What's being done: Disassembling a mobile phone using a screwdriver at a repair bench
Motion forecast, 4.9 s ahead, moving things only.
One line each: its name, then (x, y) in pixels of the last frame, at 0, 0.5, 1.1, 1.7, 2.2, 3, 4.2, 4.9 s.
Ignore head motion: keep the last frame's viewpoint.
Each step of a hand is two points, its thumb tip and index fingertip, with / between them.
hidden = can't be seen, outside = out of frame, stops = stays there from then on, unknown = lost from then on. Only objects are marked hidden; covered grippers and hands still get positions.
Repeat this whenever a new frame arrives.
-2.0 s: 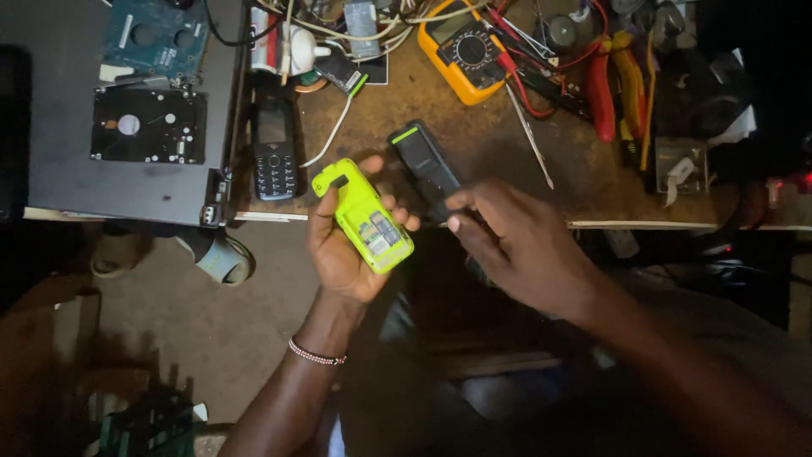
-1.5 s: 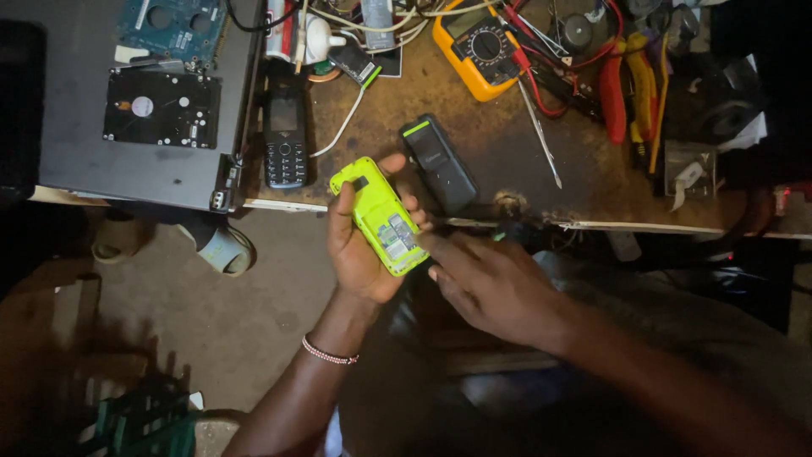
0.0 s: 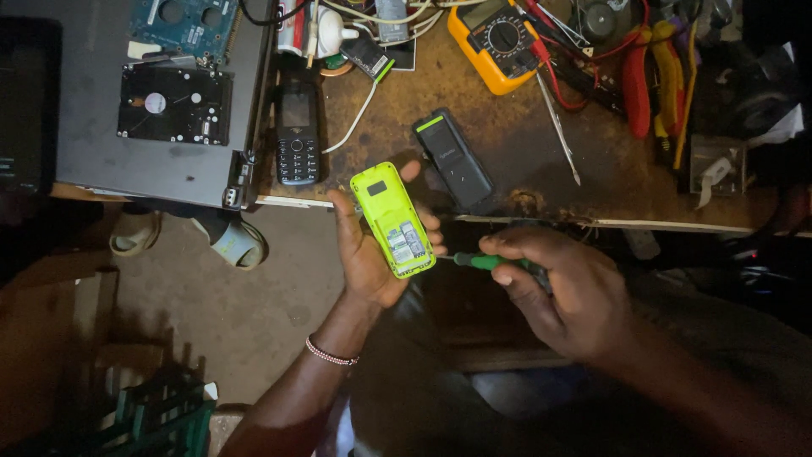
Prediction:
green-handled screwdriver: (490, 263) (478, 265) (478, 265) (475, 265) stops
left hand: (329, 200)/(418, 166) (333, 197)/(422, 179) (337, 197)/(420, 182) (340, 200)/(423, 178) (343, 200)/(428, 200) stops
right hand: (502, 276)/(497, 244) (486, 281)/(480, 258) (485, 286)/(476, 262) (486, 282)/(477, 262) (471, 284)/(471, 259) stops

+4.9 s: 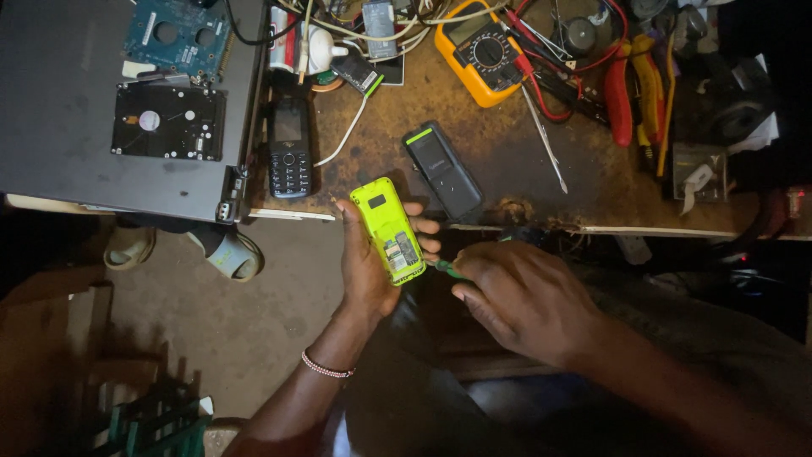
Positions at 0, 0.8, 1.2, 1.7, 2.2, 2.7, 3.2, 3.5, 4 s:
lime green mobile phone: (388, 231) (387, 231) (385, 232) (388, 231) (381, 213) (386, 216) stops
green-handled screwdriver: (459, 273) (457, 274) (449, 272) (471, 266) (449, 266) (446, 261) (451, 258) (455, 256) hidden
left hand: (339, 207)/(420, 209) (336, 207)/(420, 209) (338, 208)/(418, 209) (344, 209)/(415, 204) (341, 207)/(406, 184) (348, 207)/(417, 208) (349, 209)/(417, 207) (345, 210)/(416, 200) (345, 211)/(412, 200)
right hand: (461, 295)/(456, 268) (453, 293)/(461, 274) (459, 292)/(453, 282) (461, 278)/(467, 257) (450, 289)/(447, 275) (442, 284)/(443, 255) (452, 270)/(451, 261) (447, 267)/(463, 258) (437, 265)/(424, 242)

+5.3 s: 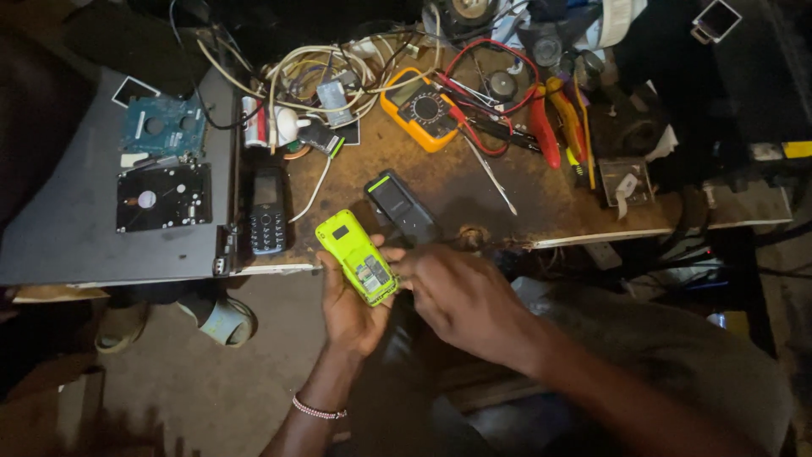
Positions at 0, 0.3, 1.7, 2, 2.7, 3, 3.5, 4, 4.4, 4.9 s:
green-handled screwdriver: hidden hidden hidden hidden hidden (398, 274) (396, 270) (426, 272) stops
right hand: (401, 279)/(405, 276) (404, 276)/(393, 261) (394, 280)/(404, 272) (401, 286)/(402, 277) (391, 303)/(382, 288) (387, 286)/(385, 281) (393, 277)/(398, 257) (415, 285)/(419, 264) (434, 282)/(421, 271) (433, 281)/(423, 269)

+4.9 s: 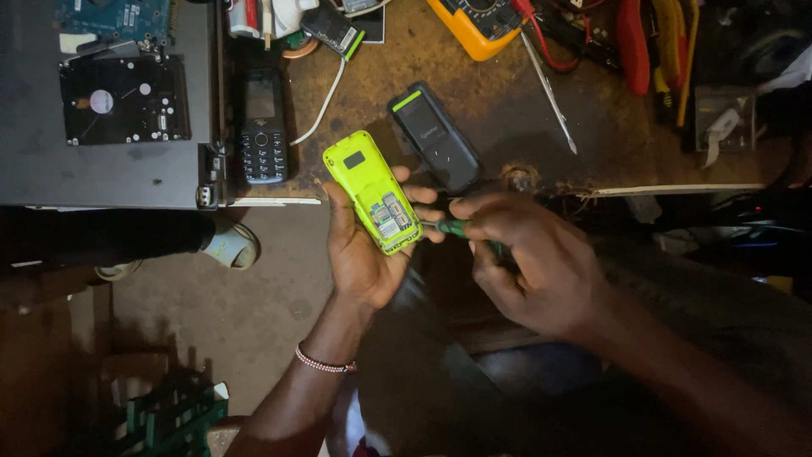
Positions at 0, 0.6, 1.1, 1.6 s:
green-handled screwdriver: (464, 228) (476, 226) (485, 215) (462, 238)
right hand: (478, 245)/(468, 229) (480, 240)/(471, 217) (483, 228)/(503, 207) (473, 256)/(472, 241)

